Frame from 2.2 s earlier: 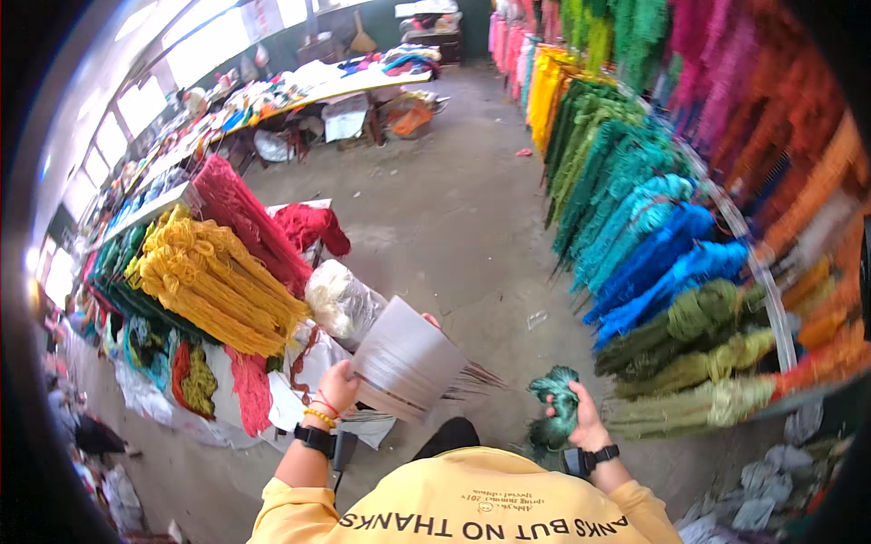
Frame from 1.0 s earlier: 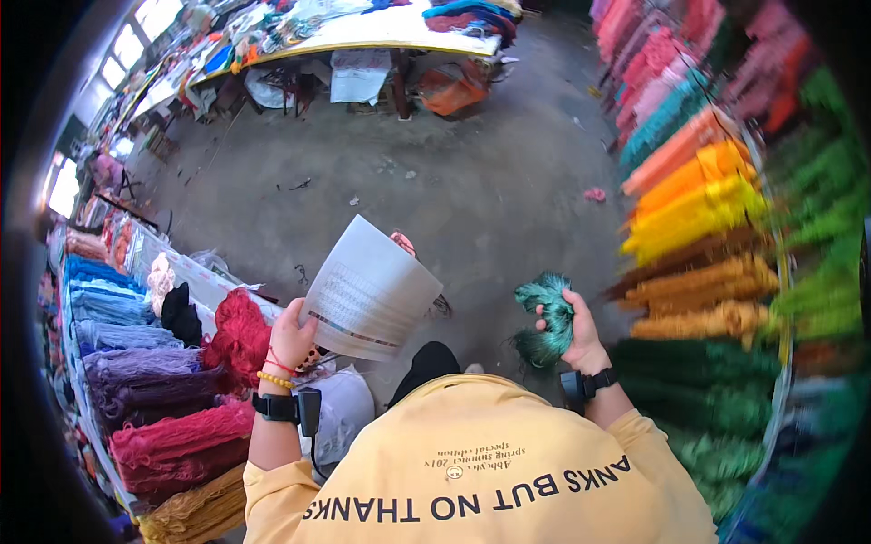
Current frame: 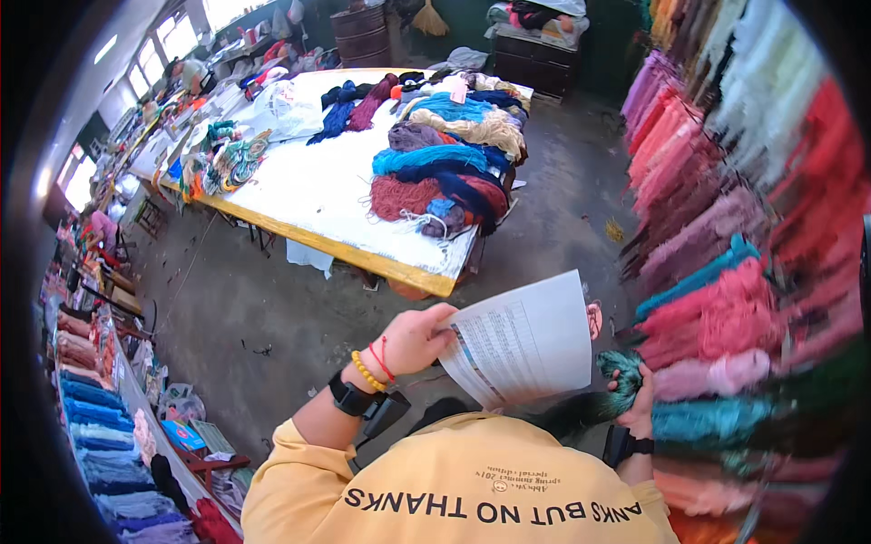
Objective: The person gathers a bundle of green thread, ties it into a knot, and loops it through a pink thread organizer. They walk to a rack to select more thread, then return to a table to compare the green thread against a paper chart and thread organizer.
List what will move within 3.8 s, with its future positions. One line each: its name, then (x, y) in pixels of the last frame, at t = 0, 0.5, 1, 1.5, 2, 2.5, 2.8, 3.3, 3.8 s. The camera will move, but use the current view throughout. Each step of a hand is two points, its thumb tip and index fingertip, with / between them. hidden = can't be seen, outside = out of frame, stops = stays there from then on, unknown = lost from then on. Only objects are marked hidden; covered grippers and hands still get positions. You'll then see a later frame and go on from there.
printed paper chart: (520, 340) (528, 150) (453, 120) (447, 138) (426, 116) (486, 118) (511, 86) (517, 137) (511, 124)
green thread bundle: (610, 388) (646, 243) (629, 158) (591, 119) (557, 100) (519, 79) (515, 80) (524, 82) (529, 79)
pink organizer with threads: (593, 320) (576, 152) (527, 135) (482, 123) (444, 115) (432, 123) stops
left hand: (451, 339)/(457, 322) (477, 151)/(478, 145) (415, 111)/(409, 107) (406, 123)/(397, 125) (387, 112)/(390, 112) (464, 108)/(475, 115) (487, 81)/(493, 89) (475, 121)/(475, 129) (459, 116)/(468, 121)
right hand: (640, 365)/(623, 367) (672, 221)/(659, 223) (638, 141)/(630, 146) (595, 104)/(590, 109) (556, 85)/(552, 91) (520, 68)/(512, 76) (515, 69)/(506, 78) (526, 73)/(517, 81) (530, 71)/(522, 78)

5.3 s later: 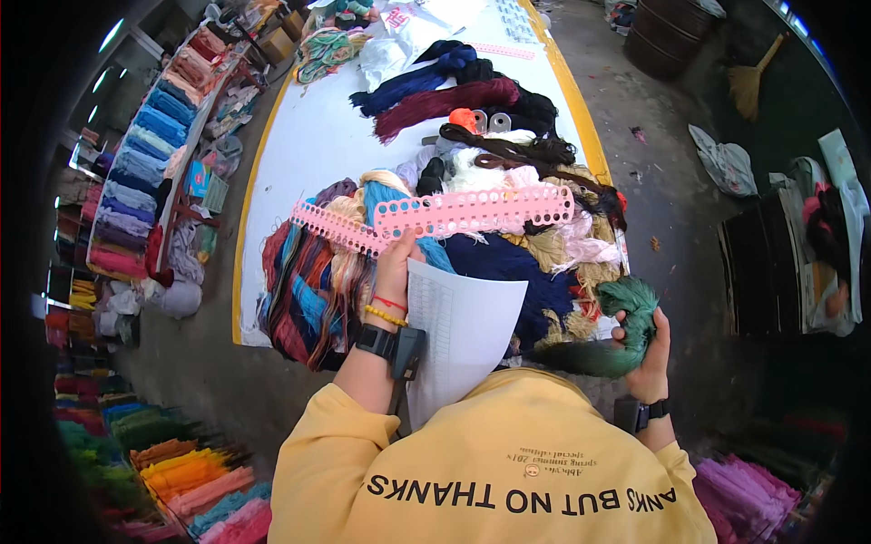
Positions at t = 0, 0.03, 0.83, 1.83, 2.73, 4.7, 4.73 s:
printed paper chart: (460, 330) (459, 330) (427, 355) (319, 384) (365, 319) (385, 305) (385, 305)
green thread bundle: (622, 330) (623, 329) (586, 314) (449, 333) (516, 274) (497, 314) (497, 314)
empty pink thread organizer: (474, 212) (474, 213) (448, 256) (315, 305) (437, 212) (393, 215) (393, 215)
left hand: (407, 230)/(421, 234) (406, 230)/(419, 236) (379, 268)/(383, 296) (289, 314)/(296, 331) (303, 251)/(319, 263) (342, 288)/(345, 282) (343, 288)/(346, 283)
right hand: (656, 309)/(631, 306) (658, 306)/(632, 304) (620, 278)/(584, 270) (473, 290)/(445, 282) (560, 209)/(533, 211) (527, 285)/(507, 274) (527, 285)/(507, 274)

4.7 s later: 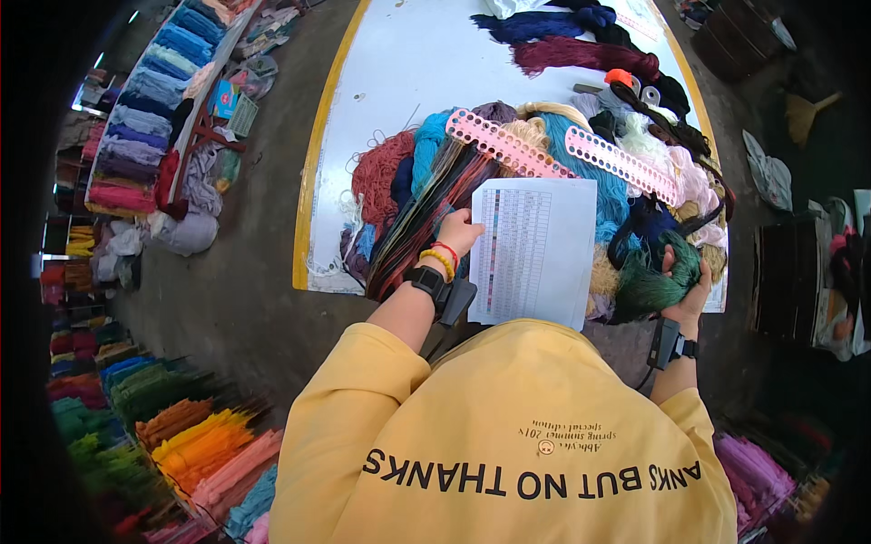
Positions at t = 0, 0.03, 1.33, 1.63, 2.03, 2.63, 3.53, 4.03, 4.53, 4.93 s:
printed paper chart: (533, 253) (533, 253) (526, 253) (521, 251) (513, 255) (493, 258) (472, 223) (455, 236) hidden hidden
green thread bundle: (660, 279) (660, 279) (670, 274) (673, 265) (672, 246) (626, 221) (637, 192) stops
left hand: (482, 228)/(480, 221) (482, 227)/(481, 221) (476, 225)/(478, 221) (471, 225)/(475, 221) (461, 235)/(465, 229) (440, 242)/(444, 234) (400, 323)/(391, 315) (326, 413)/(327, 409) (305, 474)/(305, 470) (379, 526)/(377, 527)
right hand: (701, 259)/(681, 244) (701, 259)/(681, 245) (714, 250)/(695, 238) (718, 236)/(698, 225) (719, 209)/(702, 204) (606, 161)/(630, 137) (513, 240)/(500, 212) (402, 269)/(385, 252) (274, 483)/(269, 483) (345, 538)/outside

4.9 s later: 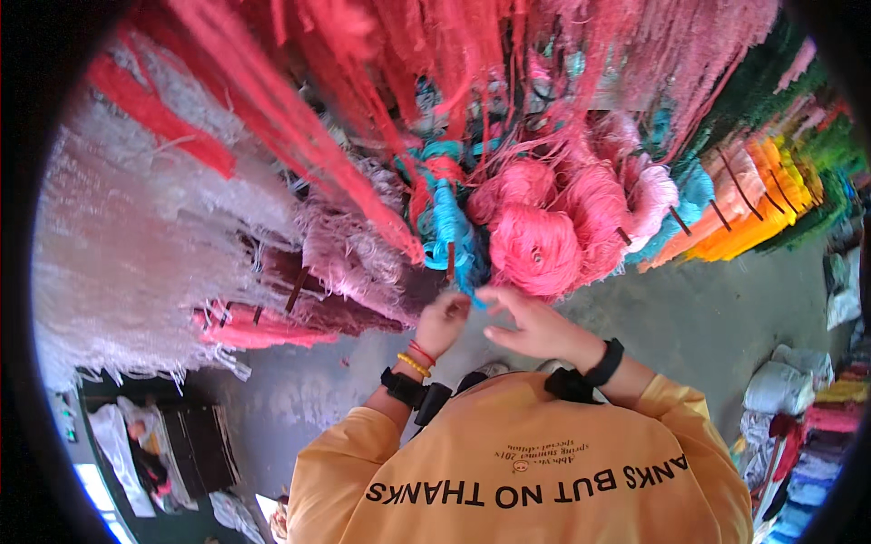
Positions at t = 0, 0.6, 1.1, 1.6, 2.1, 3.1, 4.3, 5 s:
teal thread skein: (456, 245) (477, 232) (449, 255) (479, 247) (478, 233) (430, 258) (439, 259) (448, 263)
left hand: (463, 309)/(466, 300) (472, 254)/(460, 235) (503, 293)/(502, 274) (448, 229)/(418, 217) (473, 221)/(437, 205) (434, 231)/(449, 229) (442, 236)/(459, 239) (444, 238)/(460, 243)
right hand: (490, 336)/(482, 300) (461, 268)/(469, 260) (446, 280)/(445, 269) (486, 246)/(484, 224) (491, 248)/(490, 225) (438, 308)/(441, 304) (458, 268)/(460, 276) (456, 270)/(455, 277)

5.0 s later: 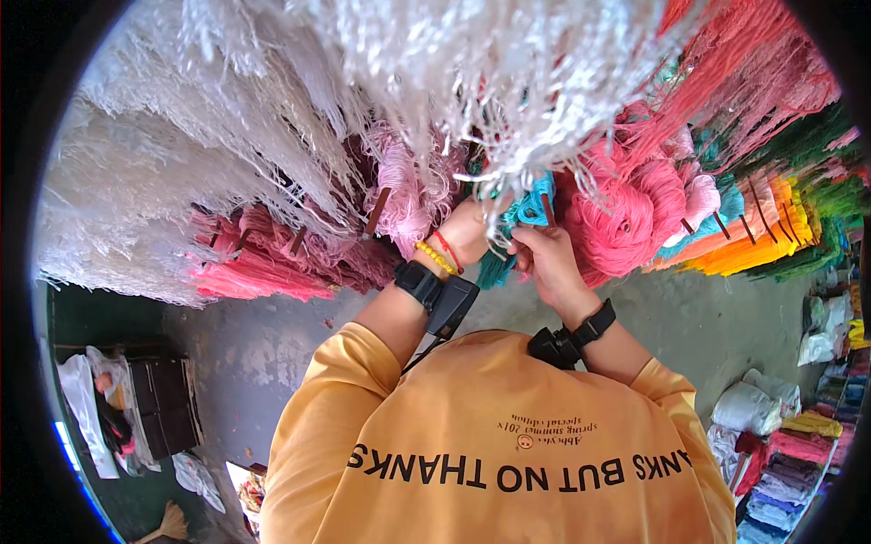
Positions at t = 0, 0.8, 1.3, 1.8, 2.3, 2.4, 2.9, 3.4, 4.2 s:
teal thread skein: (506, 222) (507, 223) (507, 216) (504, 215) (503, 212) (503, 213) (502, 211) (496, 206) (502, 211)

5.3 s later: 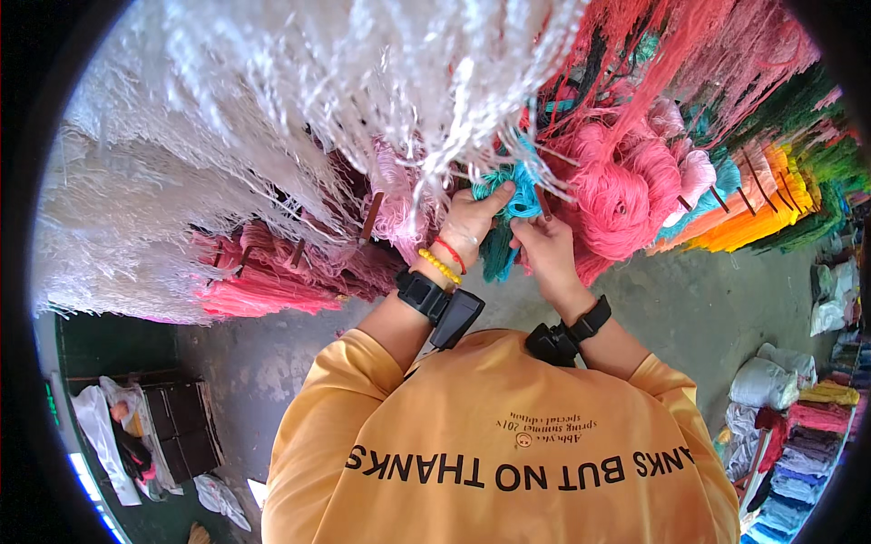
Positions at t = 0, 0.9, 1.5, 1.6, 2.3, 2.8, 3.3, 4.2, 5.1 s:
right hand: (514, 223)/(514, 228) (519, 230)/(517, 231) (527, 228)/(528, 237) (502, 242)/(503, 240) (516, 220)/(516, 226) stops

